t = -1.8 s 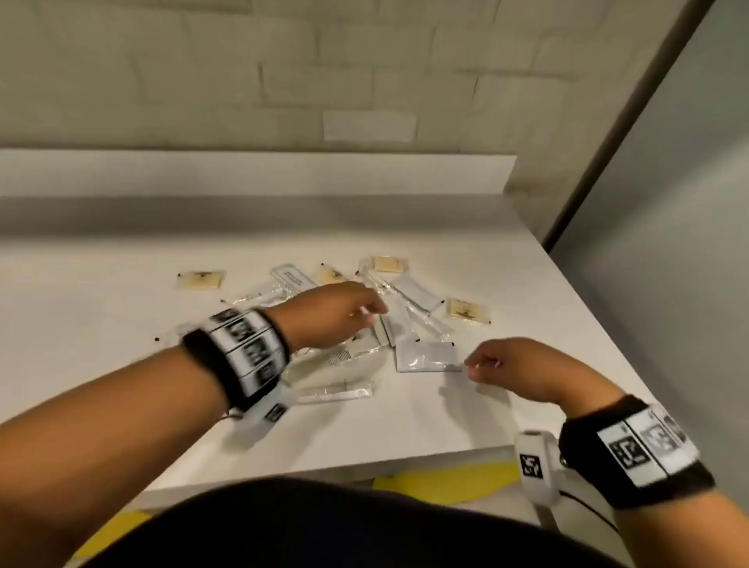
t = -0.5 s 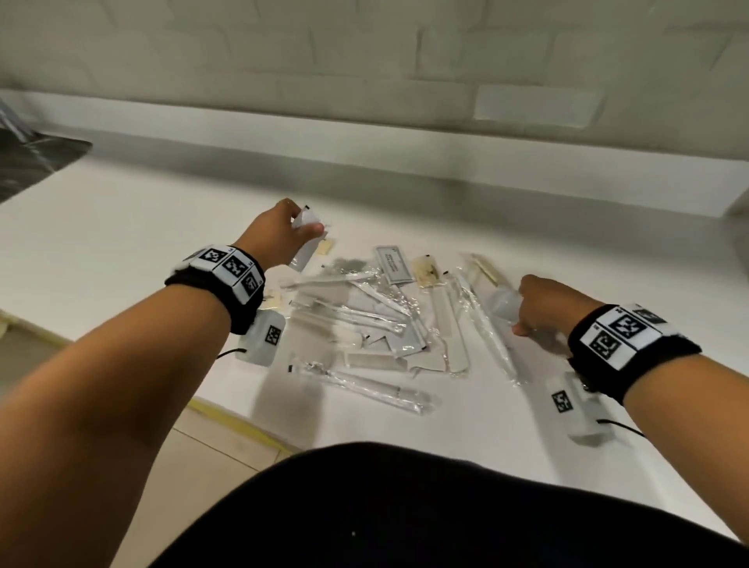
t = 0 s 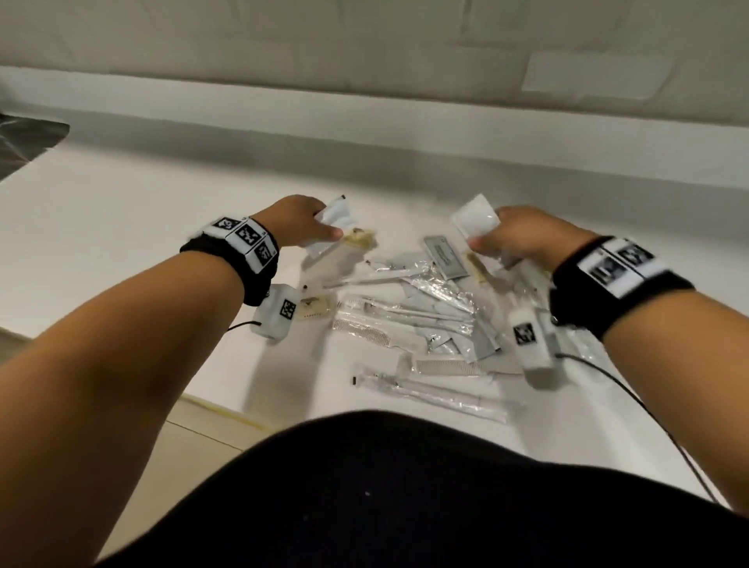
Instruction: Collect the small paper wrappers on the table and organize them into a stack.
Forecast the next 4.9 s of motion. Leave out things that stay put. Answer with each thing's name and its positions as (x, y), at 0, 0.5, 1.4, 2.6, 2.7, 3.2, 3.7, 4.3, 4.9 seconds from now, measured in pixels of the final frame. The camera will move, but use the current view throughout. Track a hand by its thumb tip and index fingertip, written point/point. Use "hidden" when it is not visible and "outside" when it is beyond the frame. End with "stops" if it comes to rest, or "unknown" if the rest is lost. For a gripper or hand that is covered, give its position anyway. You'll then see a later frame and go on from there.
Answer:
bunch of printed shampoo sachets: (477, 223) (432, 248) (480, 321) (549, 195) (530, 196) (494, 212) (521, 190) (528, 187) (491, 178)
left hand: (343, 234)/(323, 235) (402, 304)/(418, 289) (417, 244)/(418, 237) (536, 162)/(575, 188) (550, 194)/(567, 192) (507, 195)/(517, 202) (532, 224)/(538, 199) (518, 194)/(533, 205) (498, 206)/(497, 182)
right hand: (467, 244)/(479, 239) (439, 277)/(460, 243) (499, 343)/(492, 331) (559, 159)/(540, 168) (548, 172)/(526, 186) (583, 175)/(593, 171) (598, 176)/(606, 162) (560, 190)/(563, 172) (612, 185)/(613, 180)

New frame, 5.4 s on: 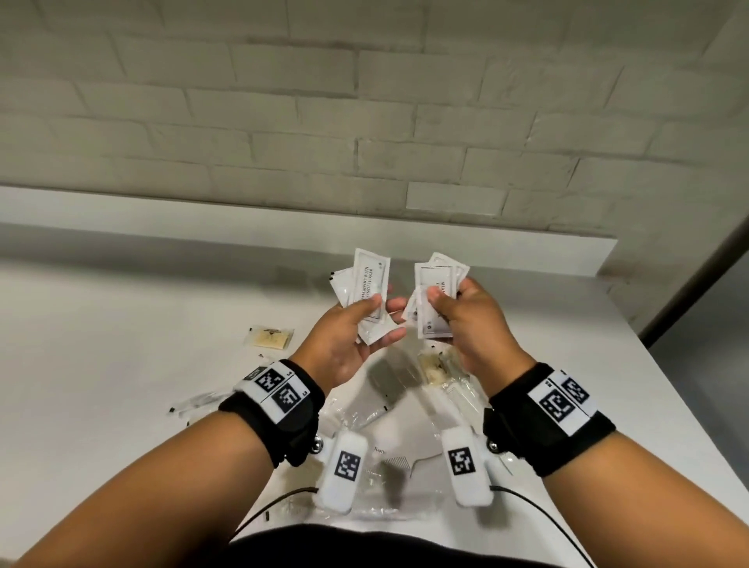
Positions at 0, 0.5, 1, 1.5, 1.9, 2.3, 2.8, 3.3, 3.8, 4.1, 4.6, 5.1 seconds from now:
bunch of printed shampoo sachets: (435, 295) (391, 308) (402, 318) (393, 307) (453, 295) (403, 325) (460, 313) (458, 311) (412, 305) (402, 312) (380, 309) (386, 332)
left hand: (381, 295)/(392, 287) (384, 311)/(394, 319) (390, 305)/(400, 314) (362, 296)/(358, 284) (360, 307)/(367, 303) (386, 295)/(395, 291) (380, 320)/(382, 315) (376, 317)/(380, 298) (400, 283)/(408, 282) (403, 279)/(396, 241) (390, 260)/(387, 264) (397, 279)/(419, 298)
right hand: (428, 289)/(423, 278) (404, 330)/(405, 307) (403, 329)/(396, 306) (443, 338)/(429, 330) (444, 300)/(441, 283) (406, 335)/(401, 315) (453, 318)/(448, 304) (452, 307)/(443, 295) (408, 301)/(404, 289) (399, 301)/(400, 272) (374, 345)/(422, 243) (371, 380)/(388, 246)

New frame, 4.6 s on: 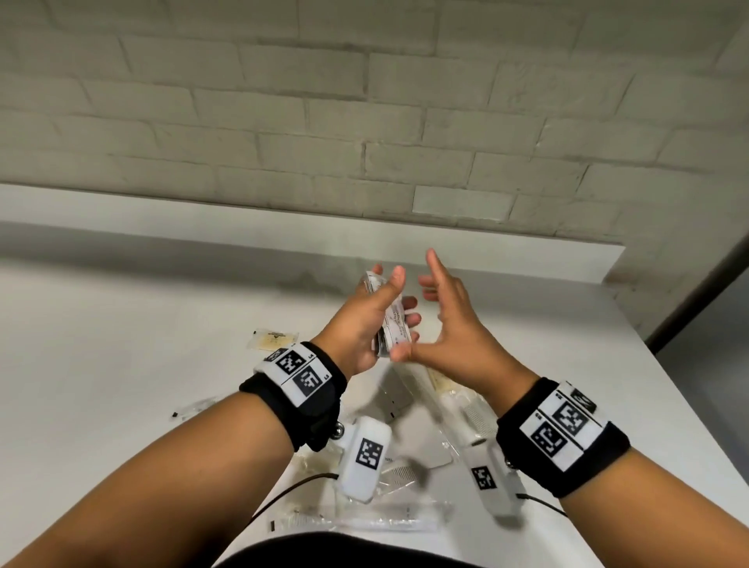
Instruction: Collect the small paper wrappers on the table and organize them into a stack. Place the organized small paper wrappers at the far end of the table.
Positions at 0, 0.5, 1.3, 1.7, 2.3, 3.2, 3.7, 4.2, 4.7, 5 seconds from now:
bunch of printed shampoo sachets: (390, 314) (398, 339) (387, 316) (364, 316) (356, 316) (328, 293) (315, 283) stops
bunch of plain white sachets: hidden hidden hidden hidden (335, 361) (335, 361) (335, 361) (335, 361) (346, 358) (353, 356)
left hand: (400, 265)/(396, 268) (408, 284)/(430, 304) (387, 292)/(382, 280) (359, 297)/(354, 292) (347, 329)/(348, 308) (325, 304)/(323, 294) (309, 294)/(318, 271) (304, 304)/(311, 242) (343, 362)/(338, 339) (345, 371)/(342, 353)
right hand: (385, 352)/(434, 247) (381, 387)/(401, 250) (379, 359)/(399, 324) (376, 341)/(382, 326) (368, 330)/(367, 311) (338, 307)/(341, 289) (324, 301)/(328, 280) (323, 287)/(345, 255) (374, 373)/(403, 367) (380, 400)/(399, 375)

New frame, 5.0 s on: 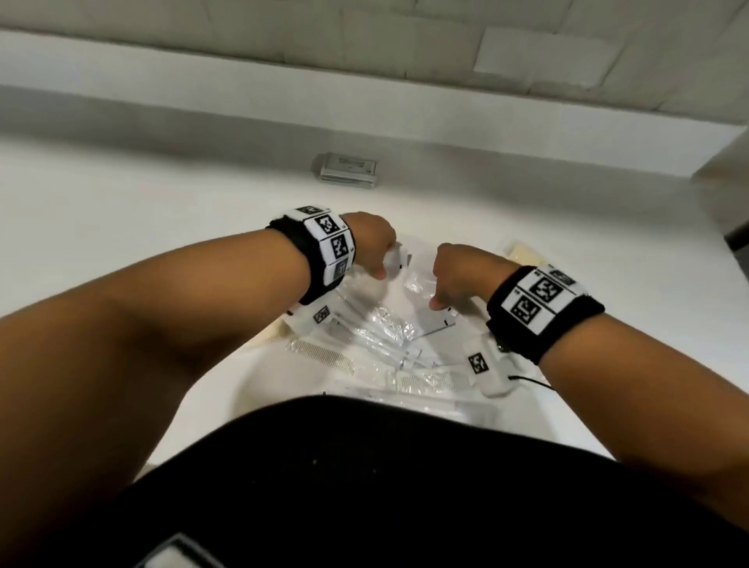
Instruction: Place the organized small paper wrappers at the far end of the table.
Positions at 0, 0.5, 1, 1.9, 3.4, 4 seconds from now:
bunch of plain white sachets: (398, 258) (416, 312) (424, 309) (455, 360) (386, 267) (441, 246)
left hand: (391, 274)/(385, 254) (409, 330)/(406, 314) (402, 324)/(375, 316) (391, 364)/(404, 330) (405, 268)/(410, 280) (464, 249)/(476, 227)
right hand: (427, 305)/(447, 279) (431, 313)/(422, 286) (467, 335)/(467, 311) (516, 388)/(517, 381) (394, 283)/(435, 263) (467, 272)/(470, 262)

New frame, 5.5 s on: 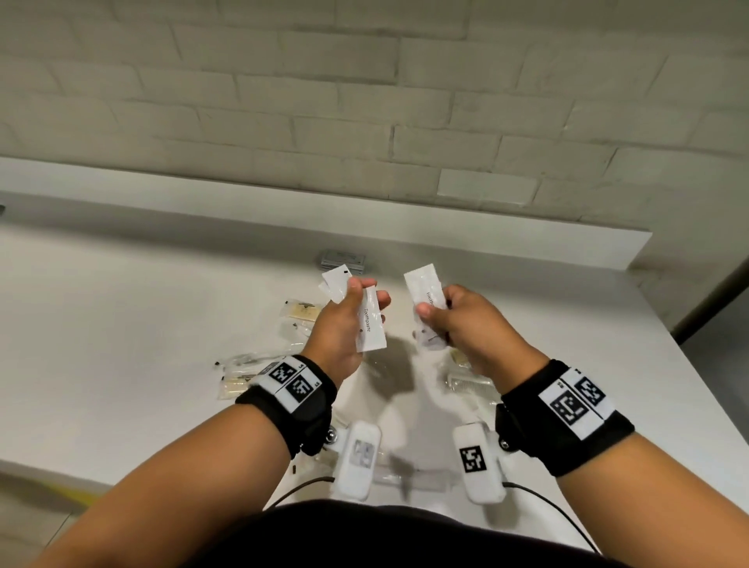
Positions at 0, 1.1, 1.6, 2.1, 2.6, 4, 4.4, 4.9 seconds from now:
bunch of plain white sachets: (363, 307) (385, 292) (389, 293) (423, 294) (391, 291) (353, 284) (342, 285) (336, 296)
left hand: (356, 276)/(375, 282) (375, 313)/(385, 308) (377, 311)/(380, 311) (361, 300)/(365, 304) (382, 307)/(382, 293) (364, 269)/(371, 265) (350, 262)/(354, 261) (327, 304)/(327, 287)
right hand: (416, 306)/(422, 306) (379, 296)/(379, 291) (394, 294)/(401, 294) (417, 302)/(418, 294) (391, 304)/(393, 293) (357, 305)/(378, 252) (351, 292)/(353, 296) (342, 300)/(349, 298)

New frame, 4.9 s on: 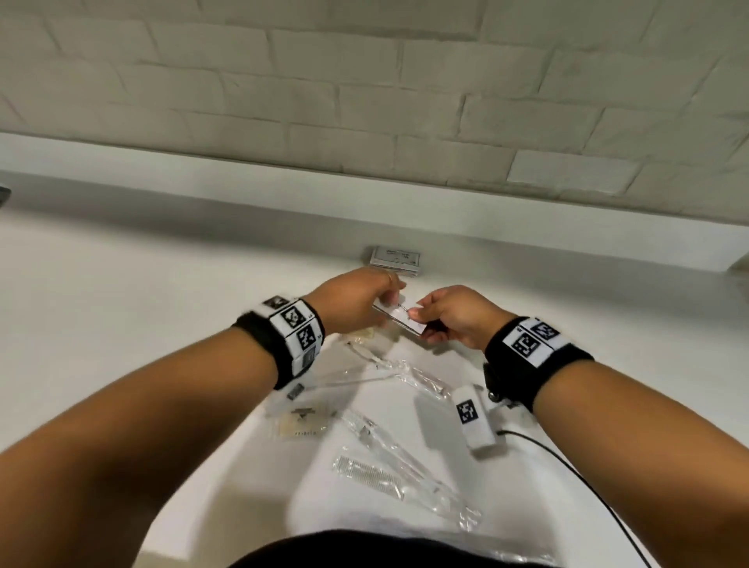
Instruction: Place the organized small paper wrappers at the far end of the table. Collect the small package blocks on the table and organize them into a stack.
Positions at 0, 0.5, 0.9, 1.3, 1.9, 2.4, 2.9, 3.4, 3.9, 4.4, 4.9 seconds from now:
bunch of plain white sachets: (401, 314) (380, 295) (389, 306) (392, 295) (390, 296) (389, 301) (389, 301) (389, 301) (389, 301) (389, 301) hidden
small wrapped yellow soap block: (359, 334) (359, 334) (359, 334) (359, 334) (359, 334) (359, 334) (358, 344) (329, 455) (376, 431) (486, 343) (587, 374)
small wrapped yellow soap block: (302, 420) (302, 420) (302, 420) (302, 420) (302, 420) (302, 420) (302, 420) (333, 442) (373, 422) (461, 336) (529, 360)
small wrapped yellow soap block: hidden hidden hidden (575, 351) (575, 351) (575, 351) (575, 351) (575, 351) (575, 351) (550, 349) (599, 352)
toothbrush in clear wrapper: hidden hidden hidden hidden hidden hidden (459, 523) (489, 519) (517, 514) (543, 511) (543, 511)
toothbrush in clear wrapper: (410, 466) (410, 466) (410, 466) (410, 466) (410, 466) (410, 466) (412, 459) (484, 375) (498, 411) (503, 405) (503, 405)
white comb in clear wrapper: (392, 483) (392, 483) (392, 483) (392, 483) (392, 483) (392, 483) (375, 470) (461, 400) (457, 419) stops
left hand: (392, 324)/(391, 304) (374, 304)/(378, 282) (379, 325)/(385, 298) (384, 313)/(388, 288) (381, 312)/(378, 302) (374, 285)/(367, 274) (355, 347)/(347, 336) (322, 457)/(318, 441) (366, 437)/(373, 402) (465, 340)/(453, 333) (541, 381)/(535, 364)
right hand: (408, 318)/(415, 314) (380, 300)/(385, 291) (404, 309)/(397, 297) (398, 307)/(397, 288) (397, 311)/(400, 291) (409, 326)/(420, 278) (366, 439)/(368, 390) (504, 427)/(485, 394) (494, 411)/(498, 386) (583, 366)/(556, 366) (619, 357)/(622, 353)

